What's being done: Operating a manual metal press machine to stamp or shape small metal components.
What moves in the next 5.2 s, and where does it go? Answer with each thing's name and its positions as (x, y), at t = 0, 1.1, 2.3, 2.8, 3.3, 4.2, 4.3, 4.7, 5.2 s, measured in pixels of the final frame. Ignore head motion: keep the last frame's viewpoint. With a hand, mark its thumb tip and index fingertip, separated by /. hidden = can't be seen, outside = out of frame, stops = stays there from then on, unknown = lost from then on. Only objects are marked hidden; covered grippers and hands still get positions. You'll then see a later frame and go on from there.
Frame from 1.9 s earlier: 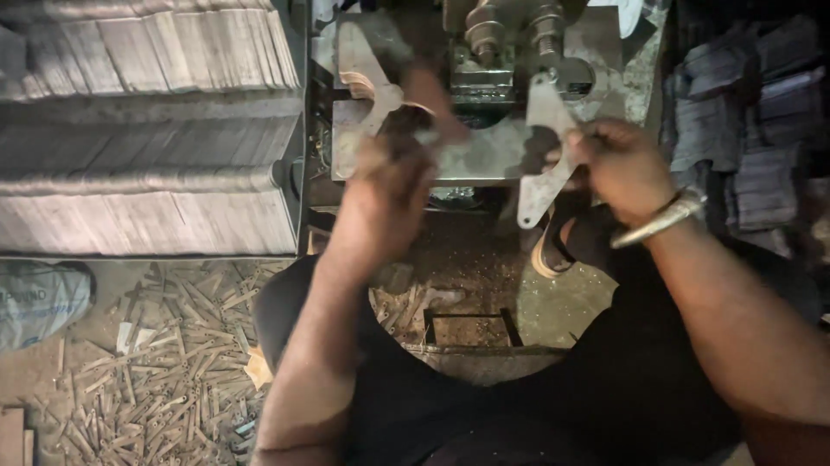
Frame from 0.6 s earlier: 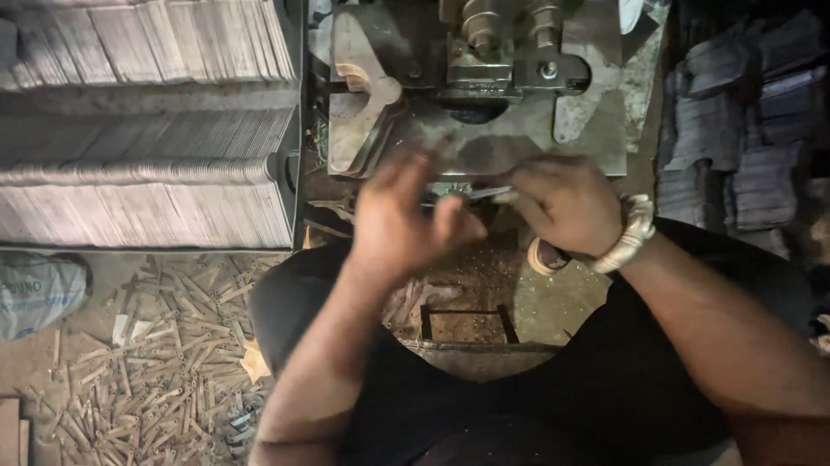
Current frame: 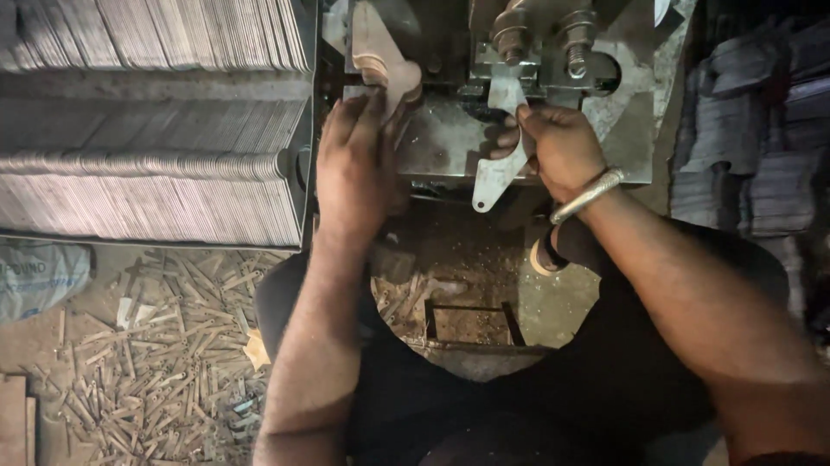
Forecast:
flat V-shaped metal plate: (516, 136) (619, 107) (634, 88) (634, 88) (634, 88) hidden hidden hidden hidden
flat V-shaped metal plate: (394, 78) (523, 136) (520, 139) (518, 143) (600, 144) (630, 90) stops
flat V-shaped metal plate: hidden (390, 91) (392, 81) (397, 74) (522, 133) (514, 123) (515, 123) (522, 161) (516, 144)
left hand: (386, 129)/(380, 92) (517, 180)/(513, 152) (392, 136)/(378, 97) (404, 133)/(401, 99) (515, 184)/(519, 156) (514, 183)/(512, 157) (515, 185)/(509, 159) (407, 145)/(392, 107) (397, 136)/(385, 94)
right hand: (522, 111)/(510, 125) (635, 73)/(642, 65) (524, 114)/(512, 130) (526, 113)/(510, 127) (613, 138)/(609, 141) (535, 175)/(520, 134) (527, 182)/(509, 138) (523, 161)/(514, 166) (520, 117)/(509, 133)

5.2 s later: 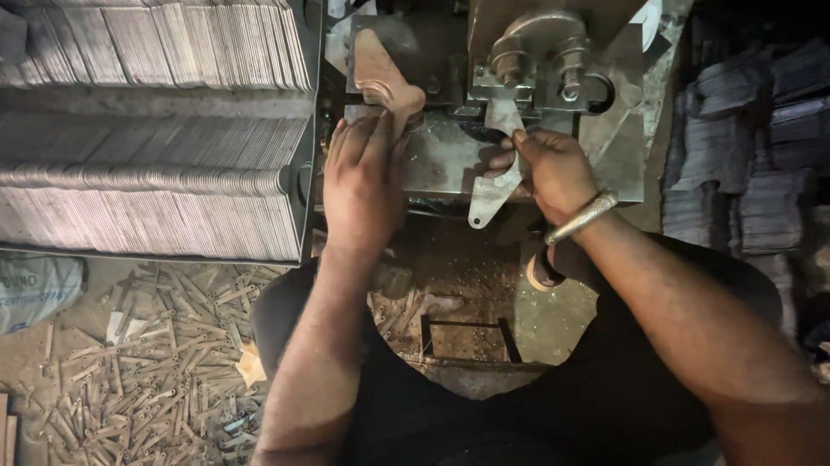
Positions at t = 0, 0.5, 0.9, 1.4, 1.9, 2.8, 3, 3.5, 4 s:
flat V-shaped metal plate: (514, 155) (529, 156) (628, 125) (627, 118) (625, 109) (625, 109) (625, 109) hidden hidden
flat V-shaped metal plate: (399, 96) (518, 152) (526, 146) (526, 142) (514, 194) (517, 159) (522, 164) (635, 127) (618, 110)
flat V-shaped metal plate: hidden (393, 102) (393, 102) (393, 102) (393, 102) (403, 100) (487, 152) (520, 149) (520, 145)
left hand: (398, 145)/(387, 106) (492, 212)/(504, 184) (517, 194)/(518, 165) (509, 198)/(514, 171) (500, 213)/(486, 191) (403, 156)/(403, 121) (466, 208)/(472, 181) (515, 193)/(516, 164) (515, 194)/(514, 164)
right hand: (518, 129)/(507, 144) (540, 148)/(533, 151) (641, 106)/(649, 106) (624, 102)/(638, 101) (517, 206)/(508, 180) (522, 131)/(508, 141) (528, 137)/(516, 141) (644, 98)/(650, 95) (580, 134)/(583, 119)

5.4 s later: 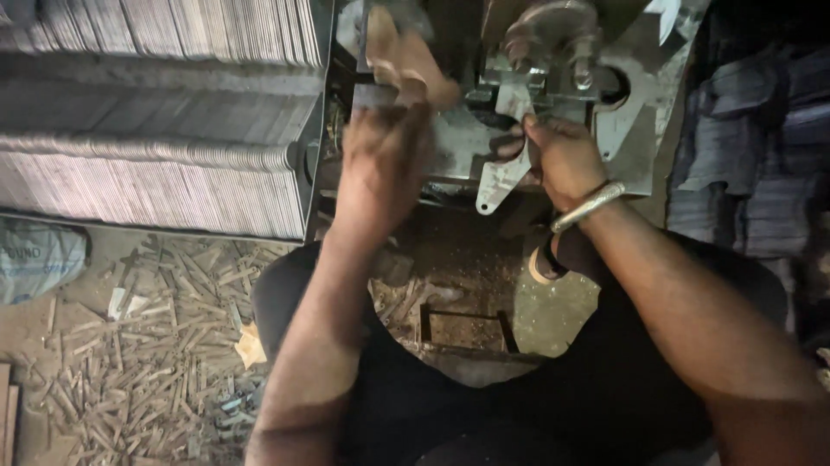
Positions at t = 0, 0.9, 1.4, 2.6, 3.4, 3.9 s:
flat V-shaped metal plate: (521, 145) (622, 105) (636, 95) (636, 95) hidden hidden
flat V-shaped metal plate: (428, 80) (527, 124) (522, 115) (520, 137) (631, 100) (640, 96)
flat V-shaped metal plate: hidden (402, 78) (402, 78) (411, 76) (532, 124) (526, 125)
left hand: (417, 134)/(419, 103) (517, 184)/(521, 148) (516, 184)/(519, 152) (406, 132)/(405, 96) (520, 182)/(521, 145) (517, 187)/(517, 149)
right hand: (527, 115)/(515, 127) (641, 70)/(653, 72) (535, 172)/(522, 127) (528, 118)/(512, 130) (643, 77)/(652, 76) (546, 170)/(534, 129)

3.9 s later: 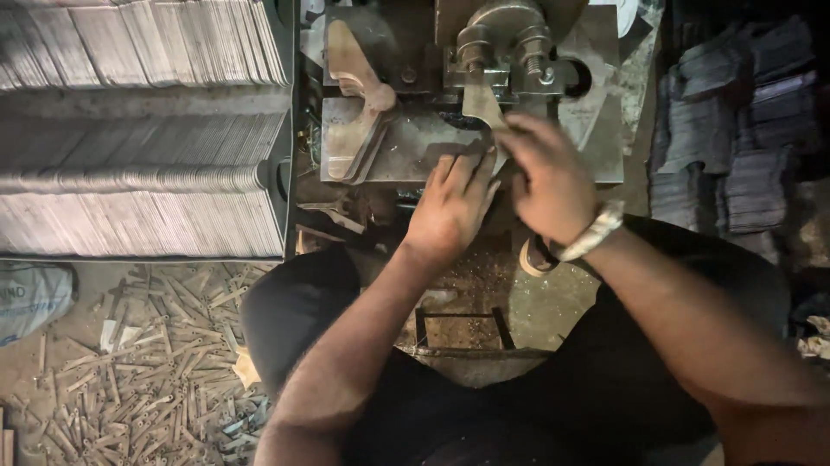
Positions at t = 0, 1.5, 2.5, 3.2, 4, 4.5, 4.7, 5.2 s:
flat V-shaped metal plate: (493, 127) (499, 149) (587, 98) (587, 98) (587, 98) hidden hidden hidden
flat V-shaped metal plate: (370, 96) (429, 113) (497, 126) (483, 179) (490, 145) (596, 135) (610, 101) (598, 90)
flat V-shaped metal plate: hidden (370, 92) (370, 92) (370, 92) (419, 116) (500, 134) stops
left hand: (494, 188)/(490, 151) (414, 165)/(413, 130) (494, 186)/(494, 147) (411, 172)/(388, 124) (409, 165)/(407, 134) (494, 185)/(492, 153) stops
right hand: (522, 168)/(505, 130) (503, 120)/(494, 129) (603, 90)/(609, 69) (498, 177)/(490, 180) (496, 115)/(487, 130) (599, 121)/(601, 118) (617, 78)/(624, 72) (578, 99)/(580, 90)

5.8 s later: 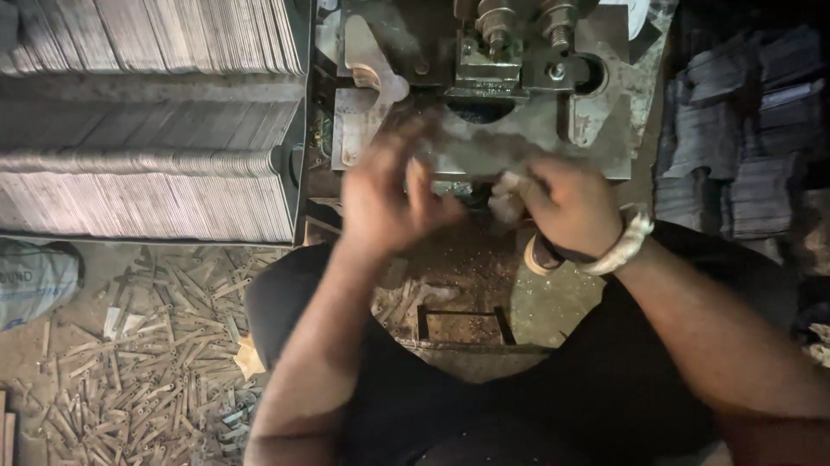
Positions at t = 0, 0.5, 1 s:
flat V-shaped metal plate: (508, 197) (503, 144) (509, 136)
flat V-shaped metal plate: (384, 85) (386, 82) (494, 137)
left hand: (429, 156)/(426, 121) (385, 130)/(371, 96) (467, 199)/(479, 166)
right hand: (507, 183)/(500, 175) (508, 114)/(496, 126) (514, 119)/(508, 128)

